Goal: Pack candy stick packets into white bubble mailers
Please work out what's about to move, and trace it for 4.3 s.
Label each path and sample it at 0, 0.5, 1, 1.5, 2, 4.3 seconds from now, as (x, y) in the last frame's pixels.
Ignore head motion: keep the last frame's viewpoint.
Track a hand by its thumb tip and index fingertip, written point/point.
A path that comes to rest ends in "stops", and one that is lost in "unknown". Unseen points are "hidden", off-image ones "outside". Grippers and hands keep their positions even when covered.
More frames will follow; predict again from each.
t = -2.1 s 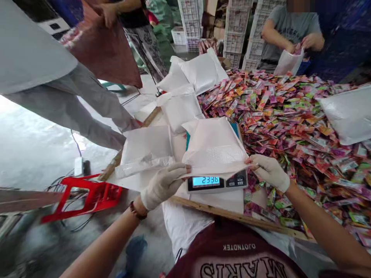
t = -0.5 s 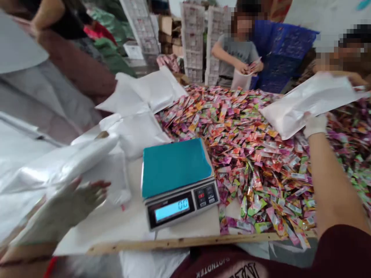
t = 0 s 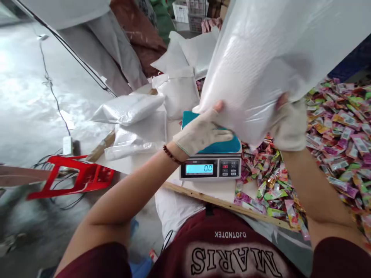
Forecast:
white bubble mailer: (270, 66) (218, 138) (210, 140) (210, 140) (206, 129) (204, 128)
left hand: (217, 103)/(224, 118) (209, 114)/(205, 114) (155, 134)/(159, 128) (158, 158)/(163, 153) (188, 128)/(187, 121) (190, 192)/(190, 195)
right hand: (284, 95)/(278, 87) (185, 153)/(185, 154) (255, 177)/(251, 181) (233, 162)/(231, 149) unknown

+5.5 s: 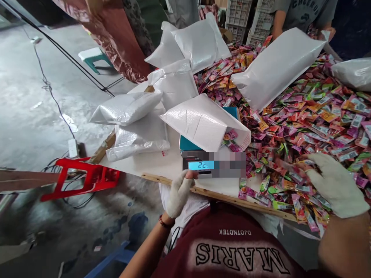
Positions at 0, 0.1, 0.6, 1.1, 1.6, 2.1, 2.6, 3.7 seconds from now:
white bubble mailer: (205, 124) (205, 124) (201, 128) (201, 127) (201, 130) (199, 135) (196, 135) (197, 131)
left hand: (191, 172)/(197, 177) (184, 162)/(192, 168) (209, 165)/(206, 175) (205, 165)/(209, 176) (202, 164)/(202, 172) (188, 166)/(186, 178) (184, 167)/(183, 148) (171, 149)/(167, 152)
right hand: (302, 166)/(295, 158) (276, 164)/(271, 157) (220, 139)/(217, 134) (215, 153)/(207, 149) (207, 173)/(202, 171) (275, 174)/(276, 176) (242, 156)/(231, 152) (217, 139)/(220, 134)

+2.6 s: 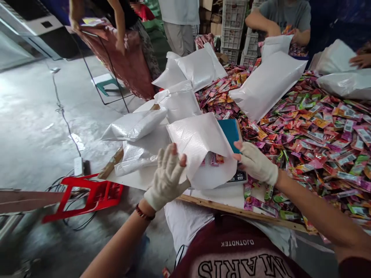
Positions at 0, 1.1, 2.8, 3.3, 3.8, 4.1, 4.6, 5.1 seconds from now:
white bubble mailer: (200, 147) (200, 143) (149, 97) stops
white bubble mailer: (268, 84) (268, 84) (214, 124) (213, 134) (215, 140) (215, 140) (215, 140) (209, 133)
left hand: (190, 177)/(189, 159) (177, 160)/(174, 164) (189, 121)/(198, 120) (203, 145)/(198, 130) (175, 131)/(177, 121) (186, 121)/(185, 114) (174, 143)/(175, 138) (204, 187)/(205, 185)
right hand: (244, 164)/(234, 160) (220, 149)/(222, 144) unknown

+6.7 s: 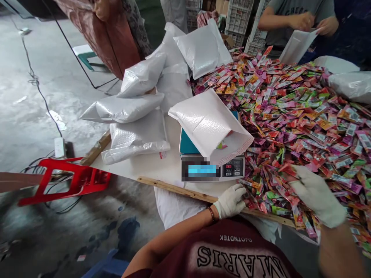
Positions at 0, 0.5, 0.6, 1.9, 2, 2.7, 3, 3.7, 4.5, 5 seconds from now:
small bunch of candy stick packets: hidden hidden hidden hidden (234, 142) (263, 187) (262, 188) hidden hidden hidden
left hand: (248, 203)/(249, 197) (246, 203)/(249, 198) (247, 202)/(249, 198) (246, 201)/(246, 198) (246, 201)/(246, 198) (259, 189)/(254, 186) (254, 187)/(251, 186) (241, 207)/(241, 203) (212, 162)/(211, 167) (205, 168)/(201, 173)
right hand: (290, 180)/(281, 169) (220, 148)/(221, 138) (214, 144)/(215, 136) (225, 137)/(222, 129) (237, 145)/(232, 136) (280, 198)/(266, 191) (283, 192)/(269, 187) (286, 169)/(276, 160) unknown

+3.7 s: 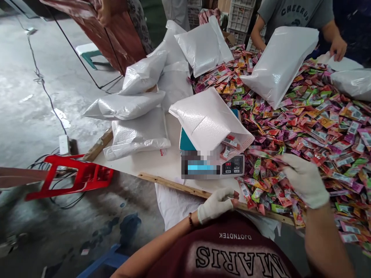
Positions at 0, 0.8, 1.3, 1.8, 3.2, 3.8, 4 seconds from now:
white bubble mailer: (210, 123) (209, 124) (207, 127) (207, 126) (201, 128) (200, 128) (198, 119)
left hand: (240, 204)/(240, 200) (212, 159)/(210, 164) (204, 164)/(200, 169) (194, 161)/(195, 169) (173, 161)/(177, 161) (174, 135)/(178, 140) (171, 117)/(180, 117)

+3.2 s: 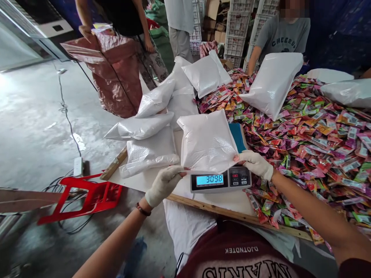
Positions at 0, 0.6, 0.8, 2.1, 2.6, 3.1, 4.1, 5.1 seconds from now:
white bubble mailer: (208, 142) (206, 142) (204, 135) (188, 71) stops
white bubble mailer: (274, 83) (274, 83) (274, 83) hidden (214, 137) stops
left hand: (184, 173)/(188, 174) (185, 149)/(188, 154) (182, 134)/(190, 133) unknown
right hand: (240, 162)/(235, 163) (226, 145)/(233, 151) (228, 131)/(232, 143) (244, 134)/(243, 124) (220, 170)/(221, 149) (230, 149)/(227, 143) (248, 175)/(247, 157) (308, 167)/(300, 160)

